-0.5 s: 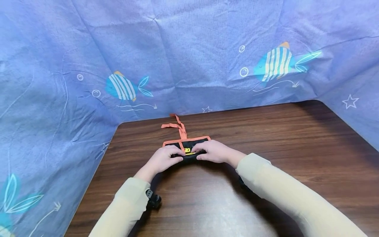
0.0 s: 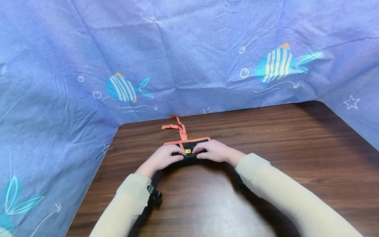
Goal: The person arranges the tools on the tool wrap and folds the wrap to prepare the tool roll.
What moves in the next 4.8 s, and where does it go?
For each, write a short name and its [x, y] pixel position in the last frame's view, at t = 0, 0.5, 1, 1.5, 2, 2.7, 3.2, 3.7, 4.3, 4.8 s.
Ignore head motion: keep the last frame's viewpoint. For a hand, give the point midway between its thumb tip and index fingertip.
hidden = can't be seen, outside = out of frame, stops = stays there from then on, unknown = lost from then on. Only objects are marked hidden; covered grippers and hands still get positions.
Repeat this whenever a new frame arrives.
left hand: [184, 157] [184, 156] [183, 158] [183, 156] [183, 155] [180, 155] [175, 154] [174, 156] [175, 154] [175, 153]

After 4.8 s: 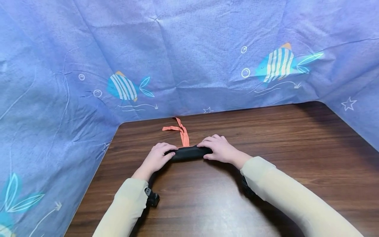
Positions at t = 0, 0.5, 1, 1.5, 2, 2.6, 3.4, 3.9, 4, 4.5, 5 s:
black tool roll with orange trim and ties: [189, 154] [188, 153] [188, 150] [189, 147] [188, 148] [189, 145] stops
left hand: [175, 152] [176, 155] [176, 149] [175, 147] [174, 148] [174, 144] [174, 144] [174, 146] [174, 146] [171, 147] [170, 146]
right hand: [200, 153] [200, 152] [201, 148] [205, 145] [204, 146] [203, 139] [203, 141] [205, 142] stops

